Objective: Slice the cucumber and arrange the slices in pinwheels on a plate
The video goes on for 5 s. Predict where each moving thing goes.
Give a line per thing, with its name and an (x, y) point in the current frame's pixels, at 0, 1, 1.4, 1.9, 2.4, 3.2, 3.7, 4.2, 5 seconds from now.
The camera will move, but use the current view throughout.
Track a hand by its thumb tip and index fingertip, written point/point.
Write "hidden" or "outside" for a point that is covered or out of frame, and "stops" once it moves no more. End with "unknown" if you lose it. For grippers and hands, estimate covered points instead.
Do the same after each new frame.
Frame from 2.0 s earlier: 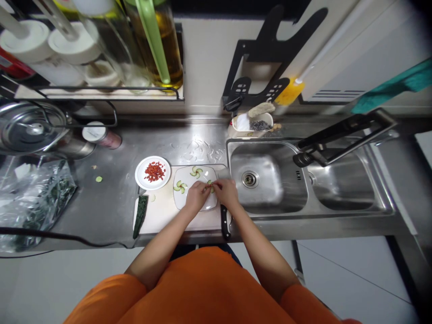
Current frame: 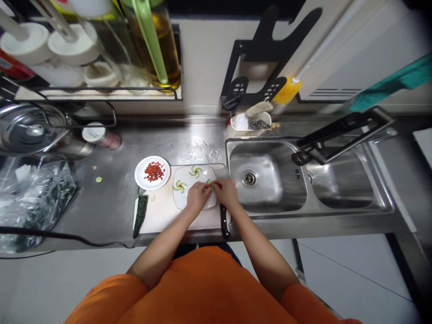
left hand: (209, 187)/(210, 186) (210, 187)/(210, 187) (208, 186)/(210, 183) (208, 187)/(210, 186) (207, 187)/(209, 185) (207, 187)/(208, 185) (202, 186)/(204, 183) (149, 184)/(148, 181) (145, 181)/(145, 180)
right hand: (215, 183)/(212, 184) (216, 184)/(212, 183) (215, 184)/(211, 183) (216, 185)/(212, 184) (215, 185)/(211, 183) (216, 184)/(211, 184) (217, 184)/(213, 183) (209, 196)/(206, 198) (209, 197)/(206, 198)

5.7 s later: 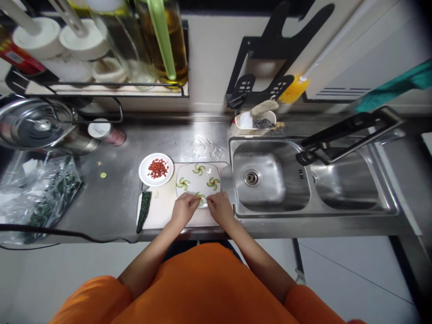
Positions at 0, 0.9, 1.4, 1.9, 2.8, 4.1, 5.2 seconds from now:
left hand: (197, 200)/(199, 200) (197, 200)/(198, 199) (197, 200)/(198, 198) (197, 200)/(198, 198) (197, 200)/(198, 197) (183, 197)/(181, 193) (177, 197)/(177, 192)
right hand: (209, 199)/(207, 201) (205, 199)/(203, 201) (205, 199)/(203, 201) (205, 199)/(203, 199) (205, 200)/(202, 200) (223, 196)/(217, 190) unknown

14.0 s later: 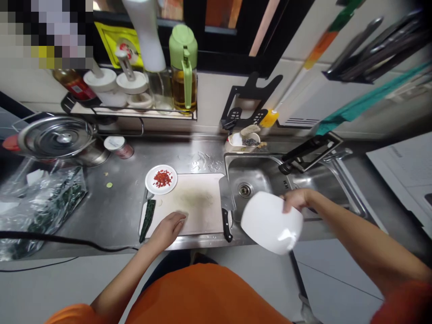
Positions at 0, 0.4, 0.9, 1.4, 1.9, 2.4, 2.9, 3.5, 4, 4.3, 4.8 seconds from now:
empty white square plate: (271, 222) (207, 164) (200, 158) stops
dark green cucumber: (148, 220) (148, 220) (148, 220) (148, 220) (150, 204) (182, 207) (193, 204) stops
black-handled kitchen knife: (225, 211) (225, 211) (225, 211) (225, 211) (225, 211) (225, 199) (214, 200) (201, 198) (201, 197) (203, 200) (205, 206)
left hand: (182, 221)/(186, 219) (178, 213)/(182, 211) (181, 206)/(186, 206) (169, 197)/(172, 194) (154, 203)/(147, 201) (183, 210)/(184, 202) (193, 208)/(196, 198) (195, 208)/(198, 200) stops
right hand: (284, 209)/(279, 206) (216, 170)/(214, 166) (208, 162)/(207, 161) (206, 164)/(209, 163) (214, 187)/(220, 183) (225, 207)/(224, 200) (223, 212)/(218, 205) (213, 213)/(207, 210) (214, 211)/(206, 207) (219, 216)/(210, 208) (222, 223)/(213, 215)

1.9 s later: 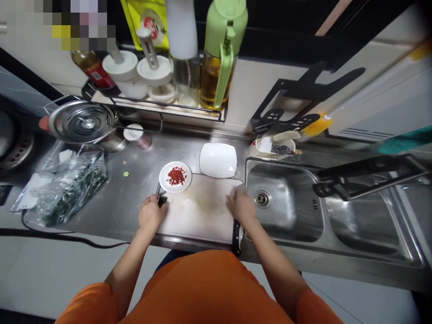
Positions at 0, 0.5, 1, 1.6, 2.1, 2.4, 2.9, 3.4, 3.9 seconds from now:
dark green cucumber: (161, 202) (193, 213) (203, 211) (206, 212) stops
black-handled kitchen knife: (237, 227) (239, 211) (227, 211) (213, 205) (213, 204) (215, 209) (216, 216) stops
left hand: (164, 202)/(159, 198) (193, 215)/(194, 207) (203, 215)/(207, 204) (205, 215)/(209, 207) stops
right hand: (230, 196)/(237, 193) (238, 221)/(238, 212) (235, 227)/(231, 217) (223, 225)/(218, 220) (225, 224)/(217, 215) (231, 231)/(221, 219) (233, 240)/(224, 227) stops

